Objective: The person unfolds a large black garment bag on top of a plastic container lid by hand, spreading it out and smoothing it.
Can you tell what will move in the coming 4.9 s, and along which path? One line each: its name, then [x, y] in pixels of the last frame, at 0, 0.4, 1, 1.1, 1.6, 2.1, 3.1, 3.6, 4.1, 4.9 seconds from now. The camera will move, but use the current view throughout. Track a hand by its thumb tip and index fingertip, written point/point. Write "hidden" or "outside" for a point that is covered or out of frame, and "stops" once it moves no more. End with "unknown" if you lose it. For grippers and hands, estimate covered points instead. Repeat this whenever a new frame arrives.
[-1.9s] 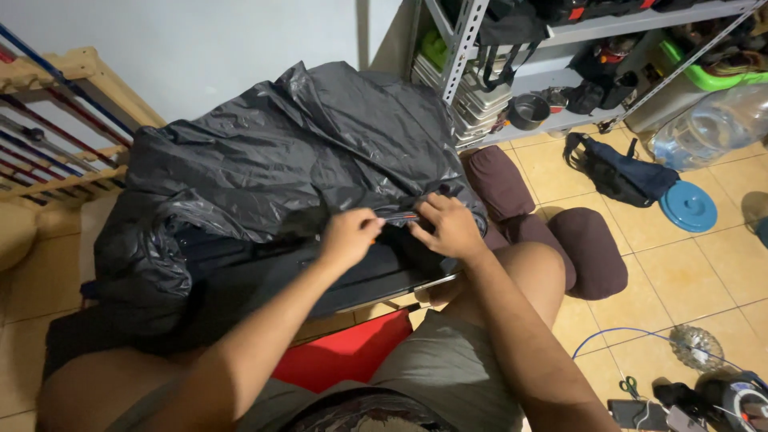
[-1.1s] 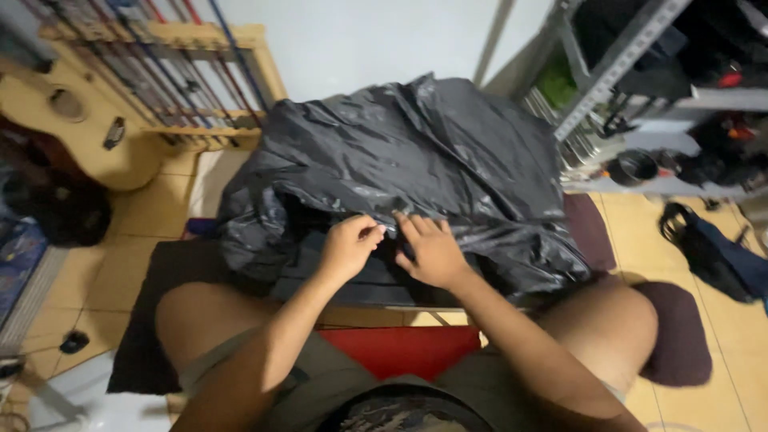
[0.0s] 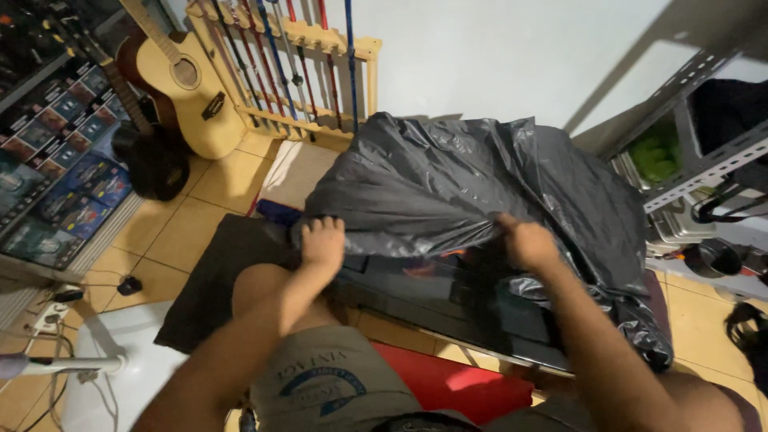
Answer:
left hand: [339, 246]/[337, 226] [303, 168]/[302, 149] [407, 246]/[405, 234] [405, 243]/[401, 234] [379, 221]/[377, 216] [397, 232]/[393, 228] [313, 203]/[305, 202] [318, 201]/[307, 200] [336, 215]/[328, 210] [346, 218]/[338, 214]
right hand: [507, 234]/[501, 220] [504, 239]/[503, 234] [425, 255]/[430, 230] [419, 252]/[422, 235] [422, 246]/[428, 244] [418, 250]/[418, 245] [351, 246]/[355, 239] [358, 259]/[364, 241] [339, 245]/[348, 244] [344, 252]/[358, 243]

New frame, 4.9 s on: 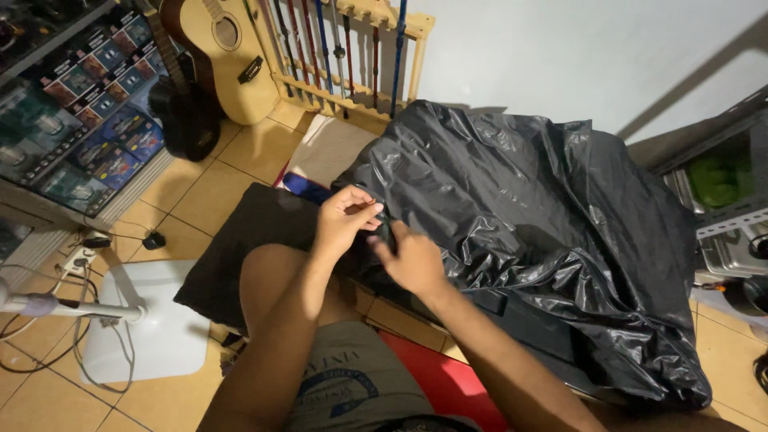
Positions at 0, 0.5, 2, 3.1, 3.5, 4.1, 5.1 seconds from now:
left hand: [381, 208]/[373, 202] [367, 195]/[358, 195] [391, 210]/[385, 208] [295, 181]/[282, 179] [390, 226]/[399, 215] [388, 258]/[401, 202] [355, 248]/[396, 211]
right hand: [376, 244]/[390, 235] [494, 261]/[493, 250] [433, 239]/[440, 241] [437, 247]/[439, 214] [425, 254]/[427, 229] [415, 274]/[424, 239] [480, 286]/[470, 254]

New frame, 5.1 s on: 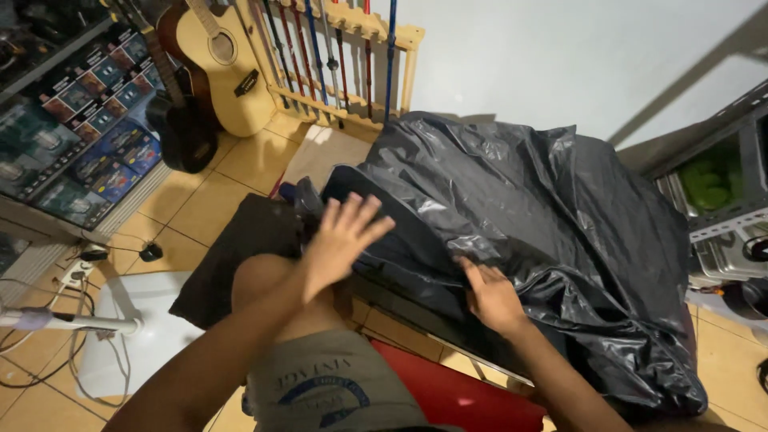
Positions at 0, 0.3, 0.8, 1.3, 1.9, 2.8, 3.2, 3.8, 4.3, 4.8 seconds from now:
large black garment bag: [516, 228] [513, 227] [522, 221] [509, 220] [510, 218] [521, 210] [518, 234] [512, 212] [493, 231] [484, 278]
left hand: [346, 255]/[385, 217] [374, 280]/[419, 240] [385, 281]/[406, 266] [321, 238]/[329, 216] [339, 180]/[337, 169] [395, 226]/[387, 208] [371, 209]/[363, 205] [446, 179]/[450, 155] [372, 242]/[386, 235] [362, 257]/[380, 211]
right hand: [472, 290]/[461, 258] [451, 293]/[434, 272] [457, 299]/[448, 278] [537, 334]/[538, 311] [612, 336]/[621, 331] [665, 311]/[665, 304] [660, 357]/[654, 340] [603, 252]/[619, 230] [590, 334]/[587, 333] [597, 334]/[604, 317]

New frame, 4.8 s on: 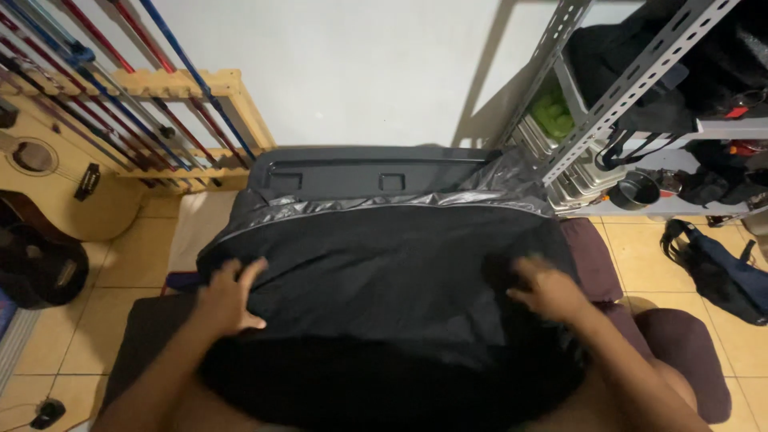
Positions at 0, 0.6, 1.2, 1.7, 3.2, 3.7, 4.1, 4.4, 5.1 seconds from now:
large black garment bag: [390, 294] [387, 266] [389, 268] [390, 252] [394, 276] [383, 287] [402, 289] [395, 242] [393, 255]
left hand: [263, 328]/[264, 273] [229, 168]/[228, 152] [285, 212]/[292, 204] [320, 203]/[327, 159] [256, 283]/[267, 247] [247, 239]/[240, 196] [281, 212]/[270, 203] [244, 119]/[234, 112] [284, 235]/[279, 229]
right hand: [507, 302]/[509, 282] [548, 165]/[552, 163] [486, 212]/[483, 199] [450, 192]/[456, 158] [519, 272]/[524, 243] [527, 235]/[544, 205] [527, 222]/[529, 223] [534, 125]/[540, 107] [542, 200]/[546, 204]

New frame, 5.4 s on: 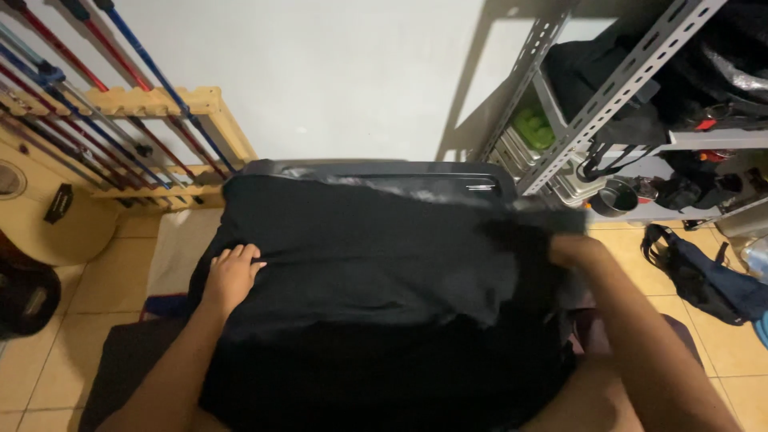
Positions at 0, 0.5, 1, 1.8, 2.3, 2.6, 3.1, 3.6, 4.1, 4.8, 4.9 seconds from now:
large black garment bag: [384, 294] [387, 298] [392, 287] [389, 313] [379, 315] [380, 314] [382, 340] [387, 320] [382, 324] [380, 330] [381, 330]
left hand: [262, 266]/[256, 259] [254, 259]/[249, 254] [221, 233]/[221, 228] [269, 260]/[287, 212] [244, 261]/[239, 241] [217, 330]/[239, 283] [246, 345]/[236, 330] [216, 230]/[215, 224] [228, 255]/[216, 239] [237, 262]/[228, 266] [234, 264]/[226, 269]
right hand: [545, 252]/[550, 257] [520, 237]/[538, 211] [553, 171]/[567, 154] [498, 245]/[498, 209] [487, 282]/[488, 240] [512, 333]/[495, 274] [531, 312]/[528, 299] [554, 227]/[556, 239] [516, 259]/[509, 248] [546, 248]/[548, 239] [547, 241]/[546, 231]

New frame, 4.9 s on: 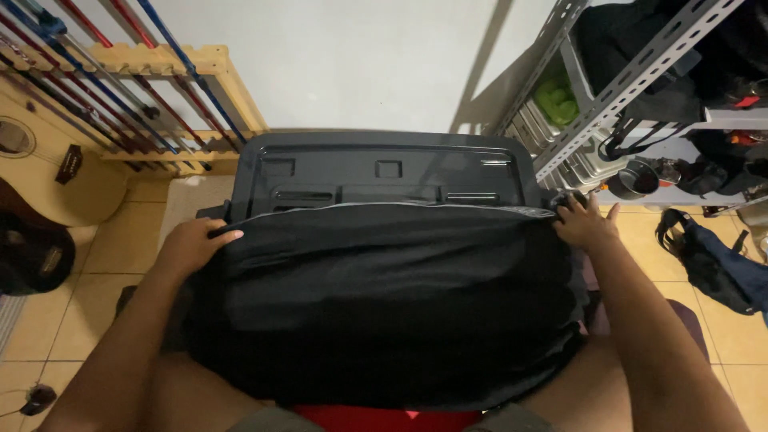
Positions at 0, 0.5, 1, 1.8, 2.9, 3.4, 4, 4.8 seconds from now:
large black garment bag: [384, 302] [384, 306] [387, 302] [386, 300] [381, 248] [383, 260] [389, 264] [388, 267]
left hand: [239, 231]/[231, 237] [241, 236]/[229, 241] [244, 240]/[232, 238] [264, 247]/[239, 223] [260, 158]/[244, 120] [243, 264]/[244, 252] [266, 237]/[249, 200] [231, 335]/[223, 334]
right hand: [558, 220]/[558, 210] [570, 222]/[574, 213] [557, 192]/[562, 193] [517, 239]/[533, 216] [511, 168]/[522, 148] [520, 248]/[512, 238] [508, 242]/[513, 207] [540, 308]/[546, 306]

